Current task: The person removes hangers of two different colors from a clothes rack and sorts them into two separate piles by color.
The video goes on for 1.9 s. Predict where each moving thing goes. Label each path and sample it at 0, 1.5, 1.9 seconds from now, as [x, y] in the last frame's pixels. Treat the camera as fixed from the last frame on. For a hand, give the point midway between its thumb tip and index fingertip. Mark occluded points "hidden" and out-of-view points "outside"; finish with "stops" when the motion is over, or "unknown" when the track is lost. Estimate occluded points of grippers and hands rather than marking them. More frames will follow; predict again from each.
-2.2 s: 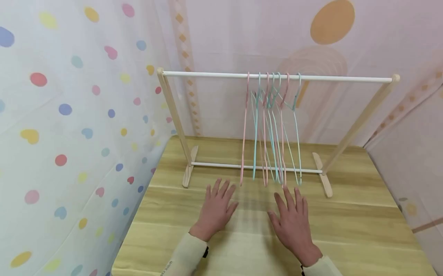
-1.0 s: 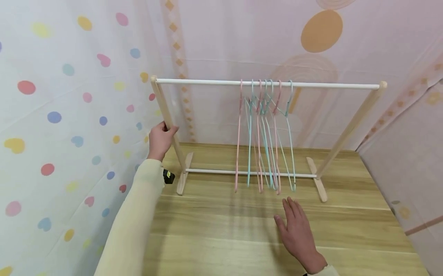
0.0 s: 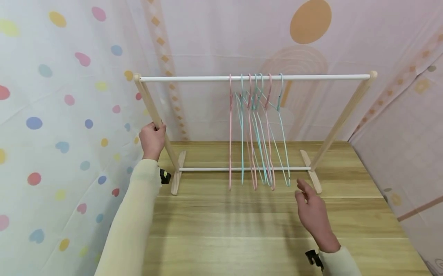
teal wire hanger: [279, 133] [281, 132] [288, 127]
right hand: [286, 182] [286, 160] [298, 159]

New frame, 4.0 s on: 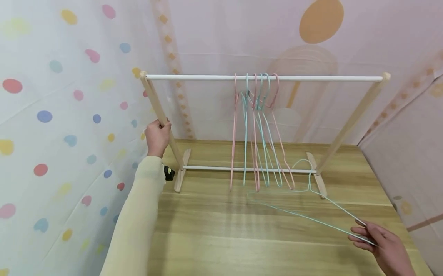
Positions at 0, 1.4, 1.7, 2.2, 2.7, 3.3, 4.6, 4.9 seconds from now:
teal wire hanger: [309, 205] [301, 230] stops
right hand: [350, 222] [344, 232] [346, 228] [348, 226] [336, 216] [323, 202] [285, 166] [277, 162]

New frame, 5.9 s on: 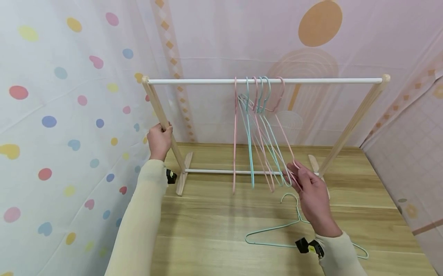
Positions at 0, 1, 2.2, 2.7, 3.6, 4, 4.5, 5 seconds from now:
pink wire hanger: [276, 136] [296, 131] [301, 155] [282, 170] [242, 194] [225, 200] [214, 210] [202, 216]
right hand: [286, 164] [308, 170] [317, 192] [300, 199] [267, 210] [253, 216] [242, 219] [230, 223]

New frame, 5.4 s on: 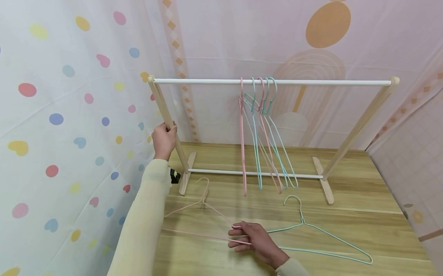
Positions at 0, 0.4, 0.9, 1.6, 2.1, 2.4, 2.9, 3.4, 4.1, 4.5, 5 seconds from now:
right hand: [226, 223] [221, 224] [223, 221] [227, 215] [232, 214] [238, 210] [253, 199] [275, 188] [285, 171] [280, 168] [277, 168]

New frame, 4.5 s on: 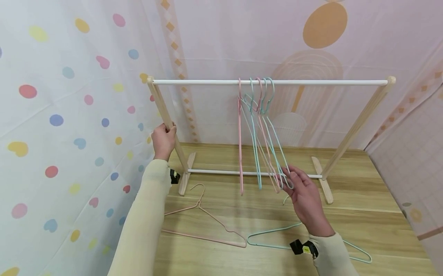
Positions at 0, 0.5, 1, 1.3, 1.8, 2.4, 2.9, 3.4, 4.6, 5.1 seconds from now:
teal wire hanger: [270, 138] [270, 139] [270, 138] [273, 136] [284, 131] [302, 130] [314, 142] [318, 155] [313, 189] [308, 198]
right hand: [278, 167] [275, 168] [279, 167] [286, 166] [299, 167] [317, 172] [333, 185] [340, 198] [348, 217] [352, 223]

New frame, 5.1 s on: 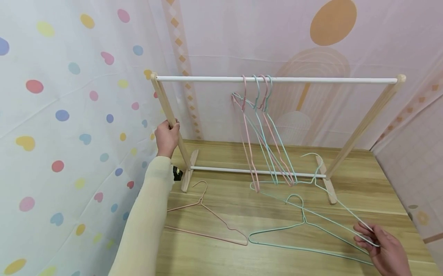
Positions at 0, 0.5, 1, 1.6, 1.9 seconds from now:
teal wire hanger: [311, 198] [309, 213] [308, 226] stops
right hand: [356, 224] [357, 230] [355, 235] stops

